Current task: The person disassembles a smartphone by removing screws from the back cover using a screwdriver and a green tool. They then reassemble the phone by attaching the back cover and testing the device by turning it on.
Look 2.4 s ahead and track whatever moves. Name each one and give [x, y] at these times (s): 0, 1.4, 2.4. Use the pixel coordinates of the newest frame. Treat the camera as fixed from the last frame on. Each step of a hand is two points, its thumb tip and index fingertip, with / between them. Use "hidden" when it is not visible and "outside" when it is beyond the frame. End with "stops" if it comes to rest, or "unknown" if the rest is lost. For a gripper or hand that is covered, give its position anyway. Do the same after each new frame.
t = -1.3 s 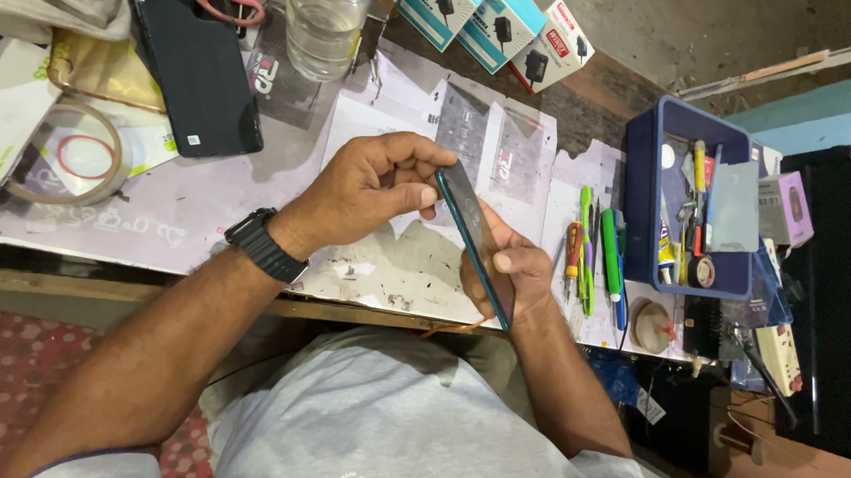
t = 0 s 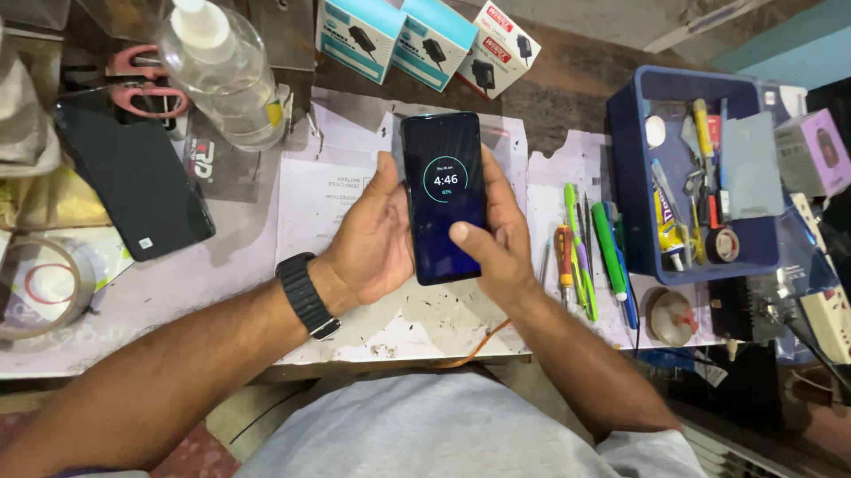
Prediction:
blue smartphone: [444, 198] [428, 191] [429, 196]
left hand: [379, 156]/[463, 177] [356, 163]/[443, 182] [357, 164]/[438, 179]
right hand: [454, 229]/[471, 144] [455, 257]/[448, 153] [442, 264]/[454, 150]

